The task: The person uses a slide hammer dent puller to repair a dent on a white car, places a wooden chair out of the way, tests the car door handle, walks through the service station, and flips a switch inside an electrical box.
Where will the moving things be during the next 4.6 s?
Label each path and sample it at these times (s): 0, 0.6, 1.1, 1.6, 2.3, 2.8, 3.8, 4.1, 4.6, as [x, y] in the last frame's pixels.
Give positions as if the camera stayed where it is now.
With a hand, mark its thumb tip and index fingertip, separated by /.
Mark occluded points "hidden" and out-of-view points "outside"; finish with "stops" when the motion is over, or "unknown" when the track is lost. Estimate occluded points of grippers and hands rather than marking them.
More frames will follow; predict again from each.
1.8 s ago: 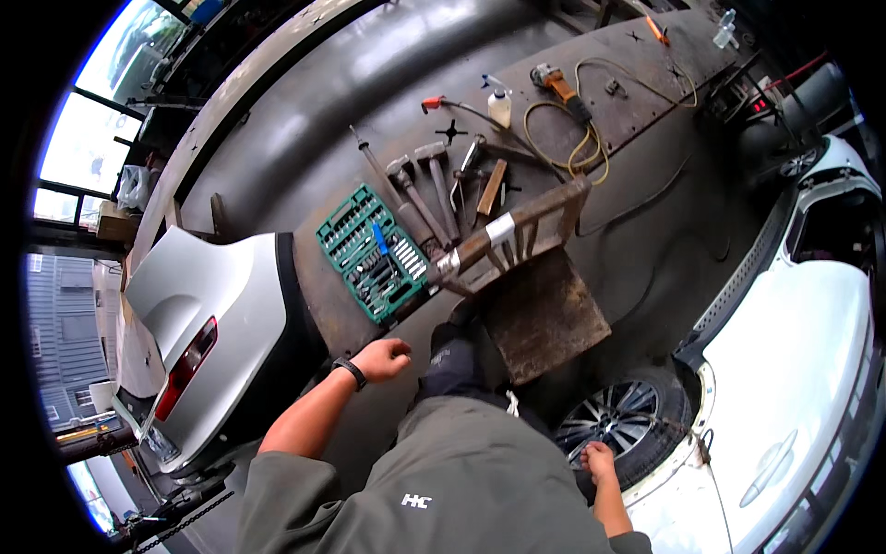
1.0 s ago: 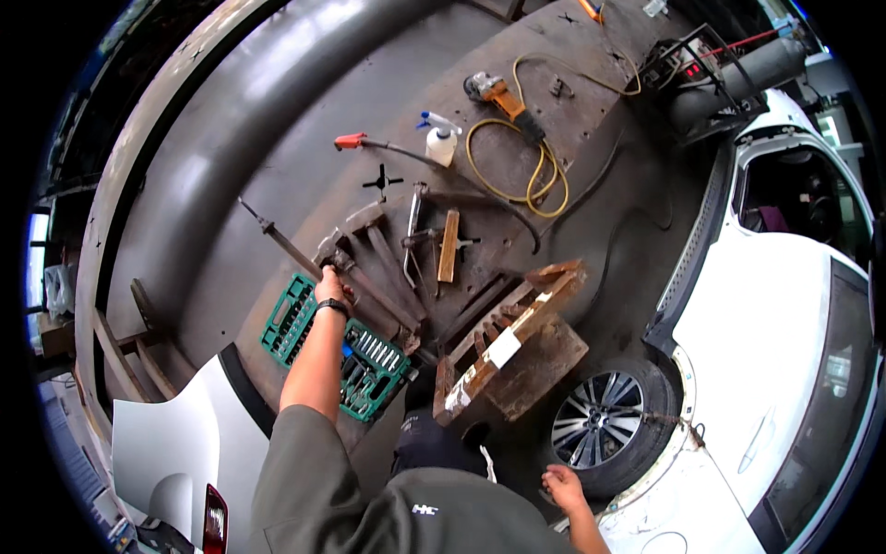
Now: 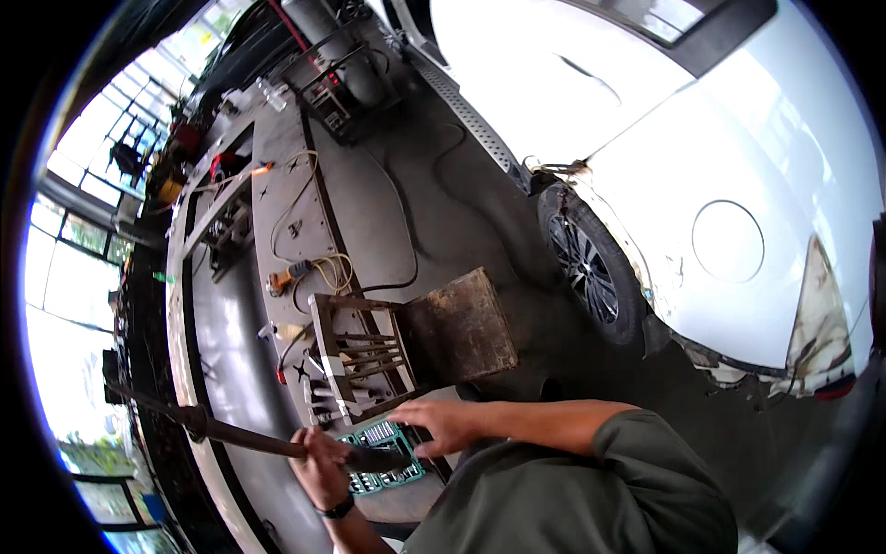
metal slide hammer dent puller: [270, 445] [547, 400] [599, 458] [624, 448] [617, 427] [503, 264] outside outside [457, 73]
worn wooden chair: [415, 343] [415, 343] [428, 353] [454, 350] [442, 340] [463, 329] stops
left hand: [311, 428]/[325, 442] [444, 440]/[445, 414] [378, 436]/[370, 427] [439, 430]/[433, 423] [427, 404]/[421, 394] [373, 346]/[355, 334] [360, 356]/[353, 359] [339, 215]/[340, 244] [278, 171]/[272, 177]
right hand: [421, 451]/[389, 416] [552, 427]/[560, 423] [600, 498]/[607, 498] [606, 483]/[610, 482] [619, 464]/[628, 464] [591, 302]/[589, 322] [424, 145]/[418, 157] [441, 118]/[427, 127] [436, 153]/[424, 157]

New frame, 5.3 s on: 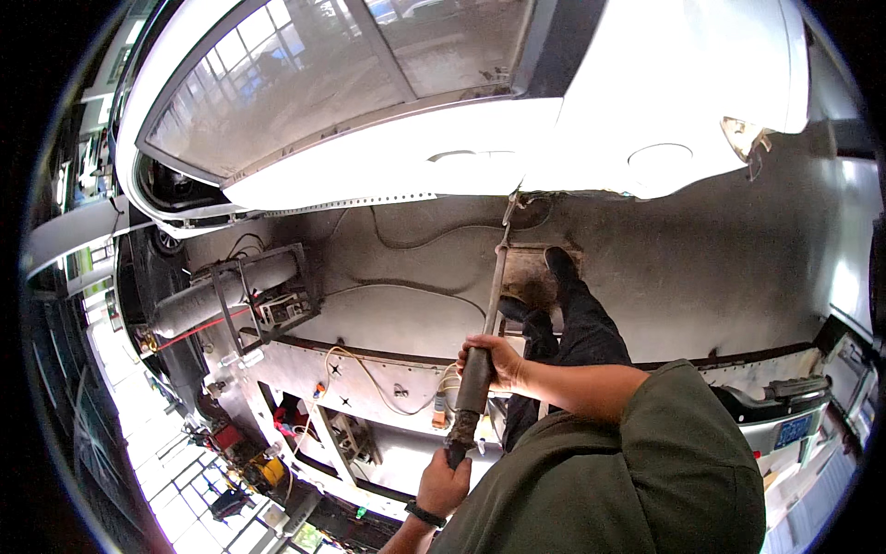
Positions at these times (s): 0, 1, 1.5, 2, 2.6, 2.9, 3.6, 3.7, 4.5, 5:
metal slide hammer dent puller: [486, 339] [487, 337] [491, 340] [490, 347] [517, 338] [504, 346] [501, 343] [513, 369] [501, 344] [499, 350]
left hand: [468, 460]/[453, 460] [468, 452]/[459, 449] [473, 455]/[464, 453] [472, 458]/[463, 456] [510, 452]/[502, 450] [497, 453]/[490, 451] [485, 450]/[478, 449] [494, 475]/[489, 469] [483, 450]/[477, 447] [476, 461]/[469, 460]
right hand: [467, 338]/[467, 348] [463, 345]/[465, 347] [492, 253]/[497, 259] [475, 354]/[473, 364] [497, 360]/[493, 361] [485, 367]/[481, 368] [488, 335]/[486, 338] [478, 407]/[480, 412] [475, 369]/[473, 368] [471, 369]/[472, 370]

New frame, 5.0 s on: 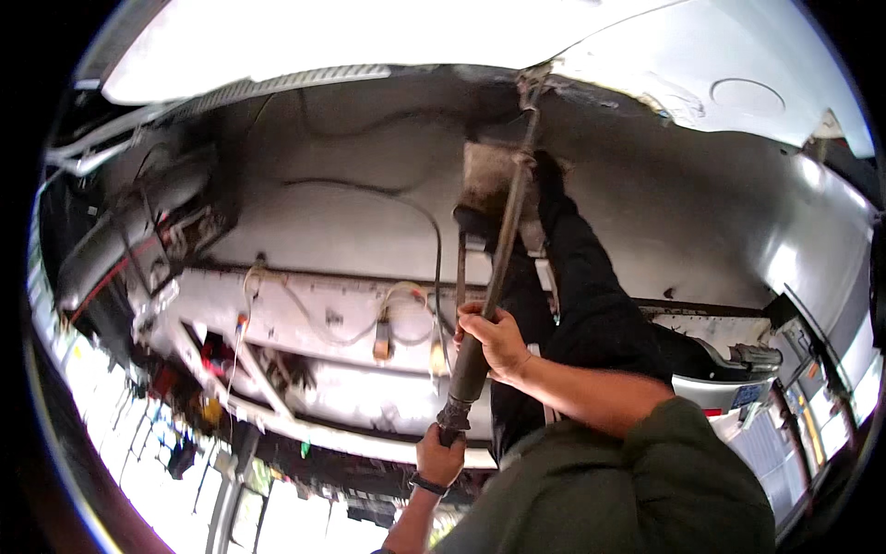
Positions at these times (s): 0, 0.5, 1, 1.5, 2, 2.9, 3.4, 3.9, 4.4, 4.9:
metal slide hammer dent puller: [496, 284] [516, 276] [510, 256] [506, 333] [511, 271] [477, 357] [507, 271] [513, 266] [520, 260] [521, 284]
left hand: [461, 436]/[450, 432] [480, 418]/[468, 414] [477, 421]/[465, 416] [482, 467]/[472, 461] [479, 407]/[469, 402] [490, 455]/[484, 450] [482, 404]/[474, 397] [482, 402]/[472, 394] [489, 416]/[478, 411] [498, 418]/[487, 415]
right hand: [463, 316]/[461, 315] [487, 302]/[482, 299] [485, 276]/[478, 256] [465, 398]/[464, 391] [474, 315]/[476, 312] [449, 398]/[447, 398] [474, 308]/[473, 306] [478, 307]/[477, 305] [492, 286]/[486, 268] [493, 308]/[494, 303]

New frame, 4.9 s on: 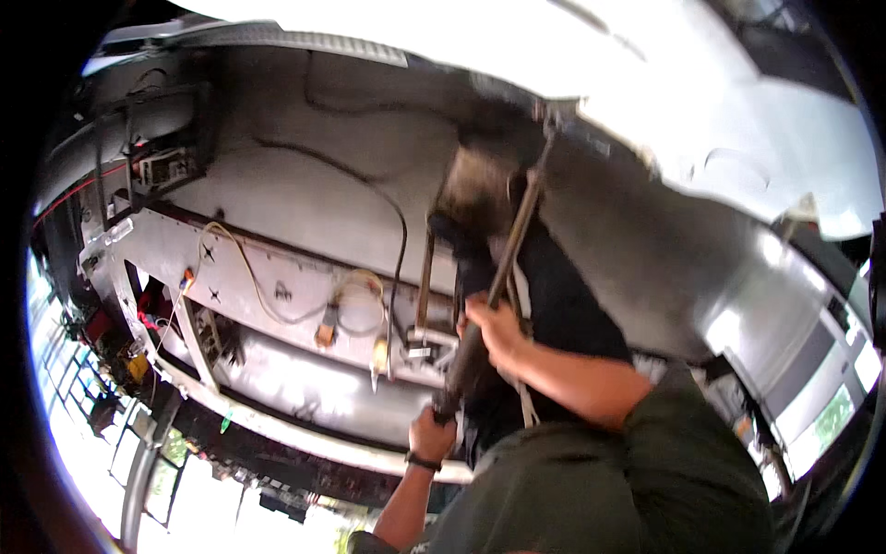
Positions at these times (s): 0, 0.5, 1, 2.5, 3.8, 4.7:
metal slide hammer dent puller: [497, 288] [502, 268] [492, 307] [476, 282] [480, 277] [488, 279]
left hand: [452, 418]/[441, 414] [443, 424]/[430, 419] [443, 448]/[430, 446] [424, 422]/[411, 418] [416, 427]/[399, 423] [430, 439]/[412, 434]
right hand: [470, 305]/[471, 302] [522, 179]/[517, 191] [461, 331]/[457, 331] [449, 307]/[442, 297] [512, 169]/[504, 179] [503, 192]/[496, 203]

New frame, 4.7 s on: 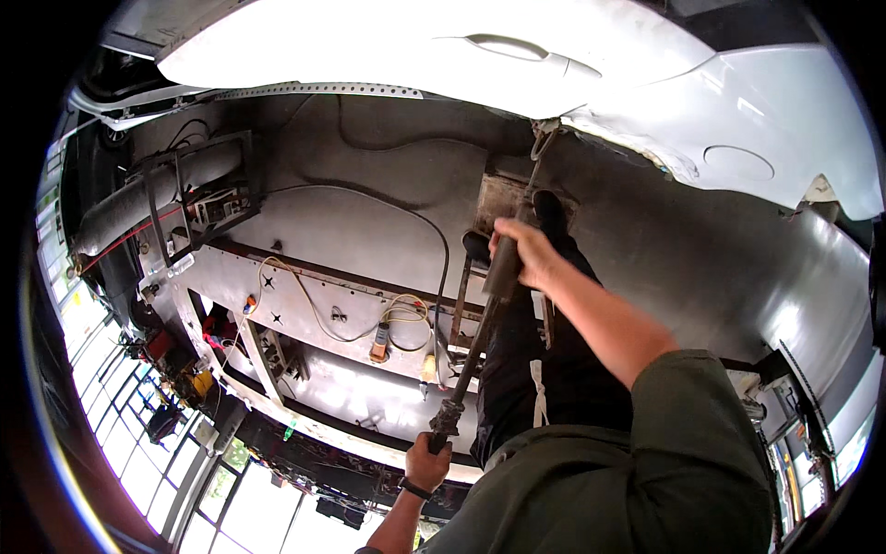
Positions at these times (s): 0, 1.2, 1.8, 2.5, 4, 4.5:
metal slide hammer dent puller: [493, 305] [581, 362] [634, 257] [649, 200] [505, 246] [517, 246]
left hand: [450, 445]/[435, 440] [499, 384]/[483, 370] [515, 347]/[501, 353] [488, 357]/[476, 364] [480, 381]/[468, 387] [470, 388]/[455, 397]
right hand: [497, 225]/[495, 235] [553, 338]/[537, 345] [599, 262]/[599, 271] [652, 223]/[660, 226] [545, 255]/[527, 245] [571, 262]/[560, 253]

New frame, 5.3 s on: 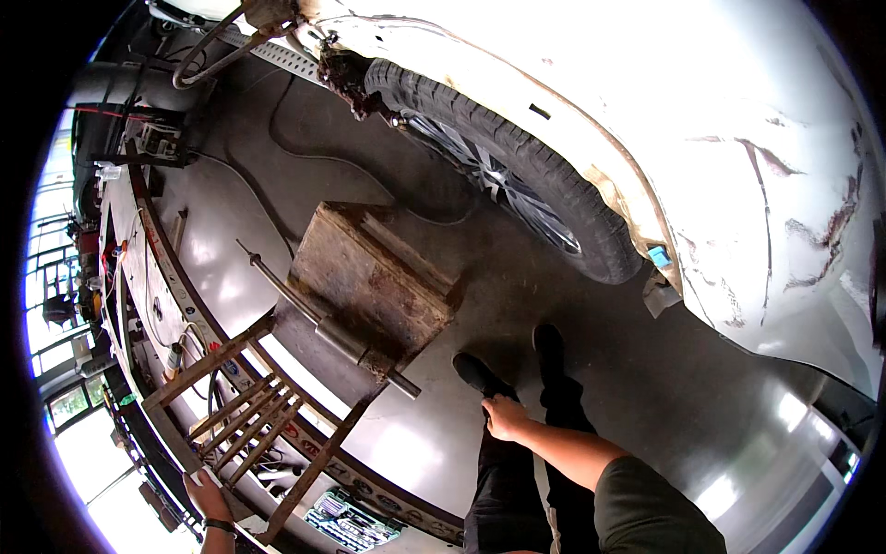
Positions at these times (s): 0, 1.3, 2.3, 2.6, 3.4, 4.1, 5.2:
metal slide hammer dent puller: [330, 330] [330, 330] [330, 330] [330, 330] [330, 324] [281, 371] [424, 495]
worn wooden chair: [330, 346] [330, 346] [330, 346] [330, 346] [330, 346] [338, 350] [455, 459]
left hand: [196, 470]/[182, 470] [201, 469]/[186, 469] [203, 468]/[192, 465] [207, 467]/[194, 462] [212, 462]/[206, 454] [207, 462]/[207, 451] outside
right hand: [490, 420]/[486, 404] [559, 471]/[556, 455] [545, 449]/[543, 443] [545, 444]/[543, 438] [380, 358]/[381, 326] [427, 292]/[444, 251] [544, 423]/[566, 385]

